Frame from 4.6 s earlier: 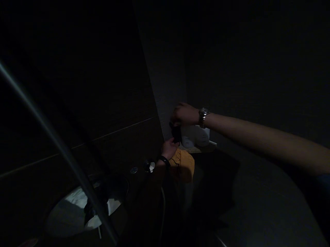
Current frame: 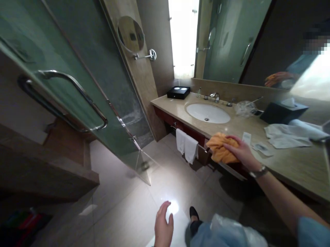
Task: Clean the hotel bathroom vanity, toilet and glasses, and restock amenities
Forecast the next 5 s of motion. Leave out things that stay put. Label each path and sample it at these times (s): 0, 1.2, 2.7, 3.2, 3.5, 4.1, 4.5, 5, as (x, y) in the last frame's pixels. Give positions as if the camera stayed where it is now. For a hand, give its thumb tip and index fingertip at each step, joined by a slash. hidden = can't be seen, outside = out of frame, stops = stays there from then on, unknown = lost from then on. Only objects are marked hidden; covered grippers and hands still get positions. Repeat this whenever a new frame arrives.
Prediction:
orange cloth: (223, 148) (230, 126) stops
clear drinking glass: hidden (246, 106) (239, 107) (209, 109) (189, 104) (179, 103) (187, 101) (204, 110)
white toothbrush with dark bristles: hidden (249, 100) (247, 104) (246, 109) (246, 112) (245, 118) stops
left hand: (166, 216)/(169, 205) (199, 129)/(203, 130) (240, 108)/(239, 102) (211, 109)/(206, 108) (192, 104)/(187, 104) (180, 103)/(179, 101) (188, 101)/(186, 100) (207, 107)/(205, 108)
right hand: (223, 145)/(225, 140) (253, 147)/(255, 145) (273, 115)/(277, 113) (260, 112)/(260, 109) unknown

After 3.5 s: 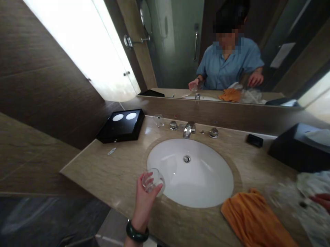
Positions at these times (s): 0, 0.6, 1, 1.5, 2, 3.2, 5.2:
clear drinking glass: (154, 183) (130, 174) (147, 156) (183, 156) (184, 151) (180, 146) hidden
white toothbrush with dark bristles: (257, 154) (258, 164) stops
left hand: (161, 182)/(148, 175) (131, 176)/(127, 164) (147, 159)/(144, 150) (188, 151)/(183, 147) (186, 143)/(188, 148) (179, 139)/(182, 143) unknown

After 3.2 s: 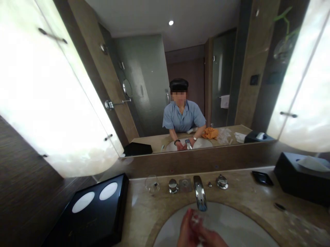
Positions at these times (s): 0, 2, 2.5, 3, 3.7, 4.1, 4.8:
clear drinking glass: (196, 223) hidden (142, 198) stops
clear drinking glass: (152, 185) hidden (211, 229) (207, 227) (188, 227) (175, 227) (150, 209)
right hand: (196, 232)/(191, 233) outside unknown

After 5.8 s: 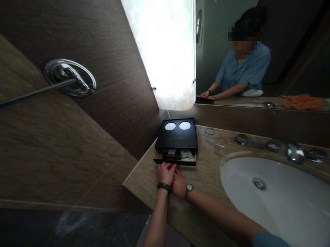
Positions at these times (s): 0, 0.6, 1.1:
black amenity box drawer: (175, 158) (176, 152) (175, 176)
left hand: (174, 164)/(173, 167) (176, 155)/(174, 156) (176, 188)/(176, 190)
right hand: (166, 185)/(161, 179) (171, 179)/(170, 176) (203, 189)/(197, 186)

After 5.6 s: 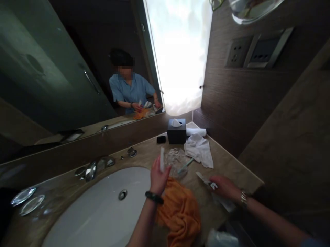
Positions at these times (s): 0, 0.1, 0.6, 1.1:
white toothbrush with dark bristles: hidden (165, 152) (170, 151) (202, 189)
crumpled clear plastic wrap: (176, 162) (179, 163) (153, 178) outside
small white toothpaste tube: (213, 185) (218, 178) (178, 151) (218, 194)
pale green toothbrush: (186, 165) (189, 161) (142, 161) outside
long white amenity wrapper: (162, 159) (181, 150) (140, 169) outside
left hand: (170, 167)/(161, 158) (186, 163)/(174, 149) (151, 171)/(148, 169) outside
right hand: (212, 186)/(210, 186) (214, 180)/(212, 180) (181, 153)/(179, 150) (213, 193)/(209, 189)

